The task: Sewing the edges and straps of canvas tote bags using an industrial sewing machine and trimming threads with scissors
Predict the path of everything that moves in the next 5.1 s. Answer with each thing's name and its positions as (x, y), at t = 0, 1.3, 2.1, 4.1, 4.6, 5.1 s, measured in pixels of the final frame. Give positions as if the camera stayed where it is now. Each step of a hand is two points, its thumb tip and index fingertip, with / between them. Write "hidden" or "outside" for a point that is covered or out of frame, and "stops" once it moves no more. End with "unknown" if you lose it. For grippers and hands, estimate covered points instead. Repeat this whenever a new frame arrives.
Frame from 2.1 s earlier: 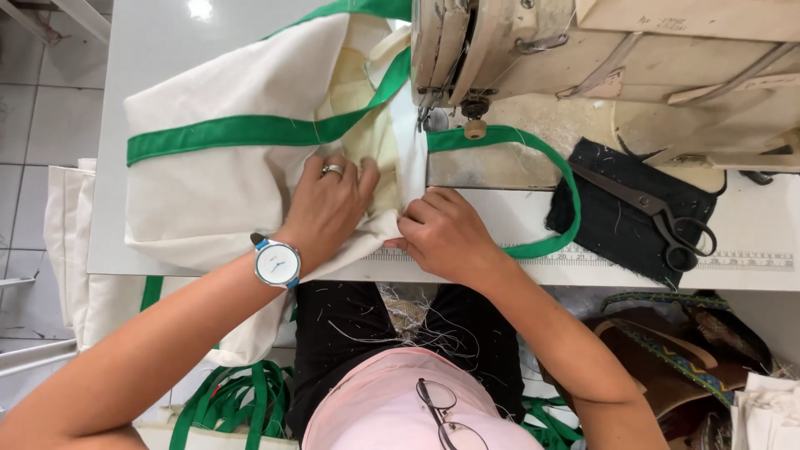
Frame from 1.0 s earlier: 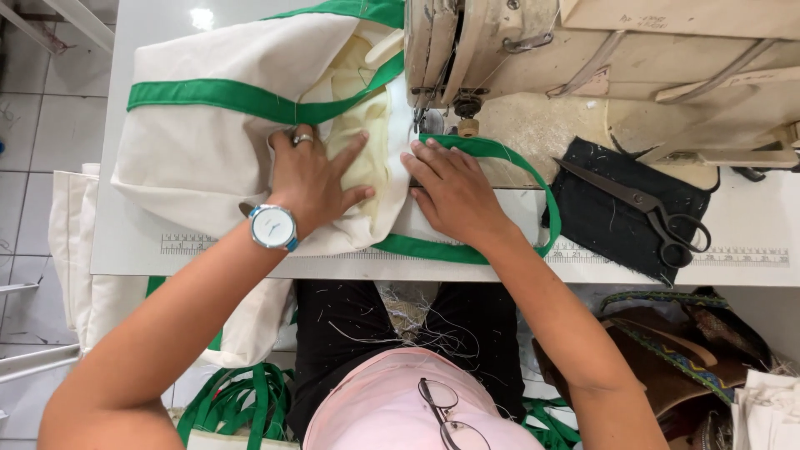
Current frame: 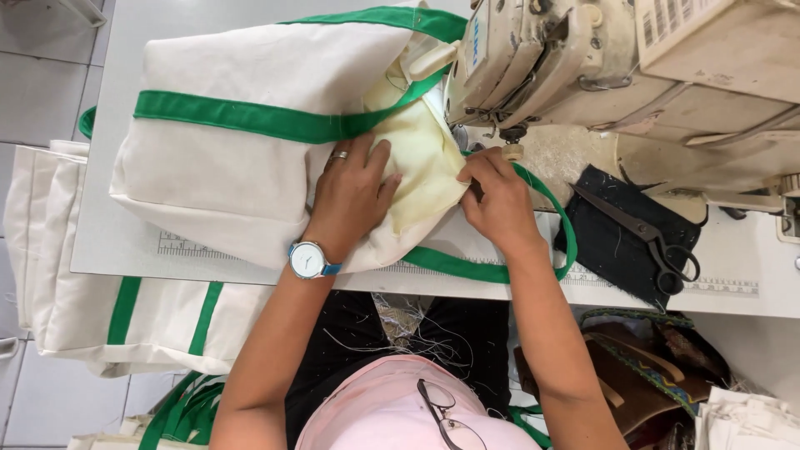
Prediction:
white canvas tote bag with green straps: (288, 144) (308, 171) (310, 148) (281, 155) (241, 188) (236, 213)
left hand: (395, 176)/(388, 142) (363, 245)/(347, 219) (438, 160)/(439, 156) (420, 175)/(421, 152) (372, 214)/(377, 186) (399, 219)/(377, 219)
right hand: (465, 180)/(461, 177) (467, 197)/(446, 182) (464, 193)/(449, 189) outside unknown

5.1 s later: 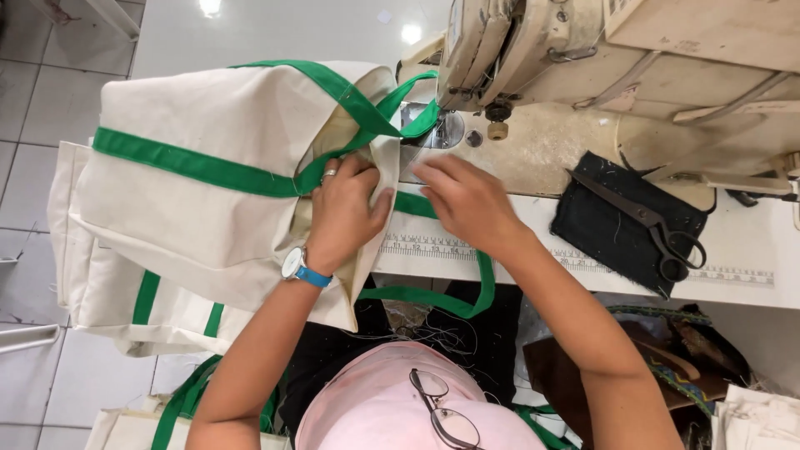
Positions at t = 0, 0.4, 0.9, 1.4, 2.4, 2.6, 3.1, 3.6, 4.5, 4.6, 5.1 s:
white canvas tote bag with green straps: (244, 185) (245, 182) (251, 191) (248, 193) (238, 208) (236, 208) (243, 215) (243, 208) (263, 214) (263, 209) (273, 215)
left hand: (394, 195)/(374, 196) (381, 189)/(367, 198) (369, 201)/(363, 217) (381, 194)/(379, 204) (357, 220)/(373, 221) (392, 234)/(397, 224) (374, 220)/(374, 182) (310, 177)/(319, 152) (354, 227)/(376, 172) (362, 223)/(378, 172) (377, 215)/(393, 173)
right hand: (426, 189)/(419, 179) (404, 185)/(428, 180) (432, 150)/(447, 167) (395, 176)/(436, 188) (401, 158)/(402, 167) (415, 166)/(406, 172) (417, 193)/(400, 198) (421, 189)/(409, 194) (445, 239)/(435, 249) (440, 246)/(436, 248) (398, 263)/(382, 225)

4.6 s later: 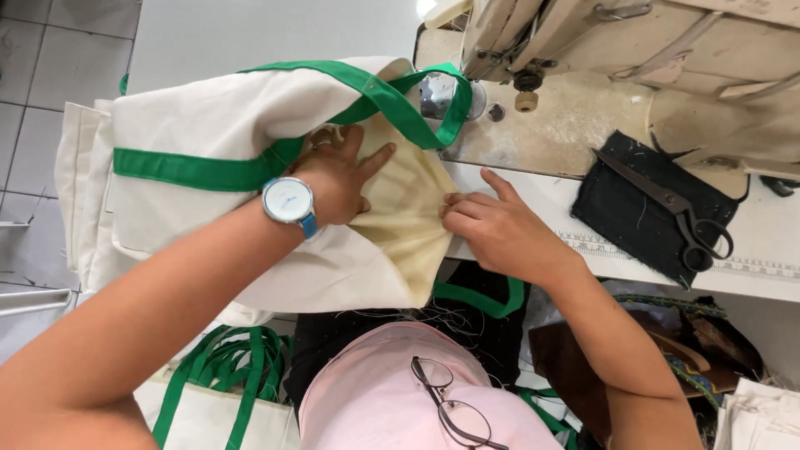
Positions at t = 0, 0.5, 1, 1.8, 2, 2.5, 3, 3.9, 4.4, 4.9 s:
white canvas tote bag with green straps: (272, 181) (282, 188) (279, 191) (280, 198) (280, 198) (274, 201) (275, 198) (267, 193) (268, 189) (279, 173)
left hand: (374, 200)/(392, 147) (390, 192)/(408, 149) (388, 197)/(409, 163) (401, 204)/(424, 158) (402, 207)/(420, 166) (399, 210)/(421, 174) (402, 211)/(419, 170) (400, 214)/(427, 180) (397, 218)/(414, 166) outside/(436, 13)
right hand: (456, 226)/(451, 228) (410, 243)/(395, 203) (483, 208)/(479, 208) (449, 227)/(427, 222) (450, 222)/(435, 226) (450, 227)/(428, 226) (454, 214)/(434, 217) (416, 226)/(407, 213) (410, 233)/(416, 230) (417, 235)/(411, 227)

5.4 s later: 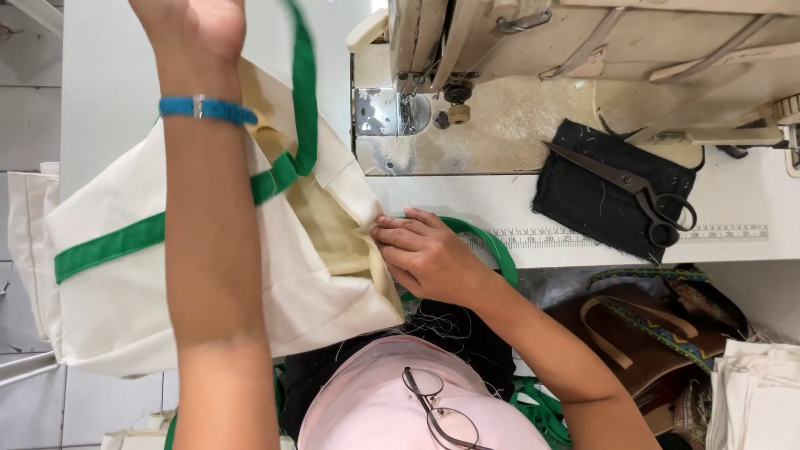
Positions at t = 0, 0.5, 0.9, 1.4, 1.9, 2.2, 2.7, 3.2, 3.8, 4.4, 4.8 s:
white canvas tote bag with green straps: (231, 231) (245, 243) (244, 241) (242, 242) (244, 246) (239, 245) (246, 245) (237, 208) (239, 192) (232, 178) (254, 151)
left hand: outside (368, 142)/(368, 145) (405, 125)/(416, 126) (396, 135)/(401, 136) (357, 39)/(364, 47) (350, 35)/(339, 28) (387, 218)/(375, 178) (368, 193)/(367, 138) (376, 176)/(379, 140) (375, 193)/(380, 136) (398, 164)/(403, 106)
right hand: (381, 259)/(381, 254) (382, 259)/(383, 254) (383, 260)/(385, 256) (384, 260)/(380, 254) (384, 265)/(387, 259) (383, 265)/(383, 258) (384, 268)/(387, 261) (379, 252)/(382, 244) (380, 243)/(379, 233) (382, 244)/(374, 228) (406, 211)/(406, 201)

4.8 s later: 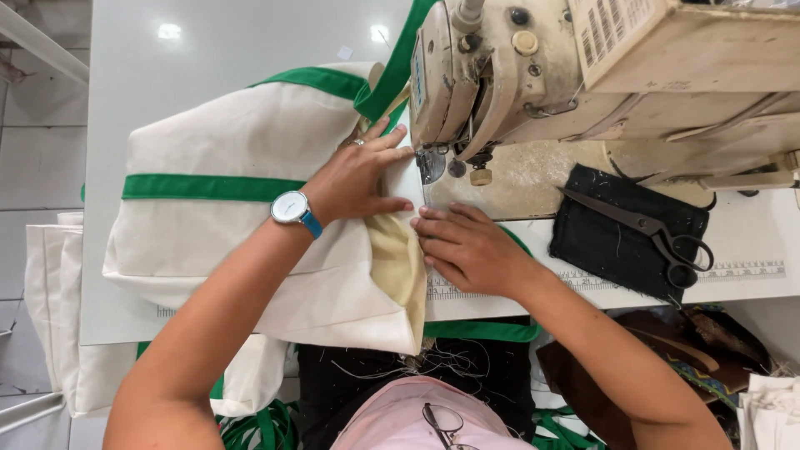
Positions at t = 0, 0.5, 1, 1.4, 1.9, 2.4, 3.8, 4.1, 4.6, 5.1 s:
white canvas tote bag with green straps: (272, 206) (272, 197) (268, 199) (274, 191) (272, 197) (273, 194) (268, 176) (266, 173) (266, 197) (286, 251)
left hand: (412, 210)/(416, 154) (410, 201)/(418, 143) (409, 189)/(421, 128) (408, 172)/(412, 120) (399, 230)/(410, 214) (402, 231)/(410, 215) (400, 206)/(394, 195) (399, 202)/(400, 188) (363, 329)/(343, 319) (403, 352)/(401, 347)
right hand: (424, 261)/(422, 249) (419, 258)/(416, 244) (414, 255)/(419, 243) (418, 239)/(422, 228) (428, 247)/(421, 223) (438, 234)/(428, 217) (711, 196)/(710, 180) (644, 226)/(655, 203) (428, 288)/(422, 284) (419, 303)/(426, 305)

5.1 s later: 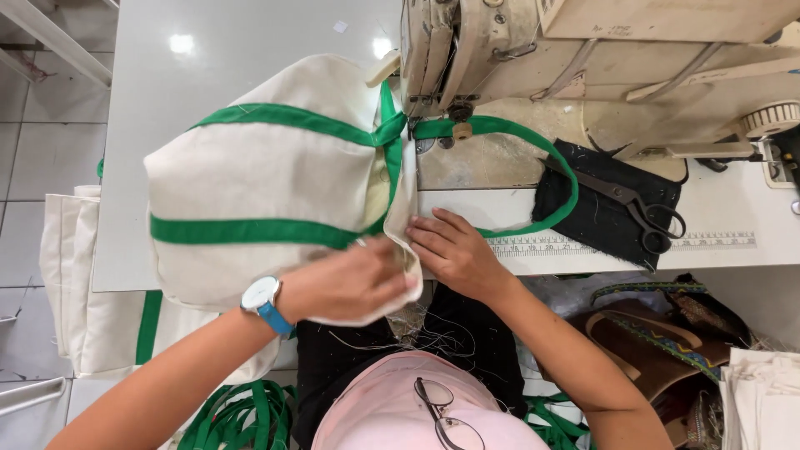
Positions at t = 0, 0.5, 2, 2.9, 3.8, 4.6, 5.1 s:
white canvas tote bag with green straps: (285, 194) (276, 172) (289, 180) (280, 152) (265, 87) (299, 152) (296, 149)
left hand: (390, 292)/(388, 290) (355, 233)/(331, 235) (406, 213)/(413, 184) (400, 182)/(400, 138) (364, 71)/(345, 56) (414, 264)/(408, 249) (393, 213)/(381, 205)
right hand: (405, 247)/(412, 251) (404, 248)/(405, 238) (410, 264)/(402, 259) (408, 224)/(403, 223) (405, 164)/(401, 150) (412, 252)/(401, 243) (403, 255)/(400, 251)

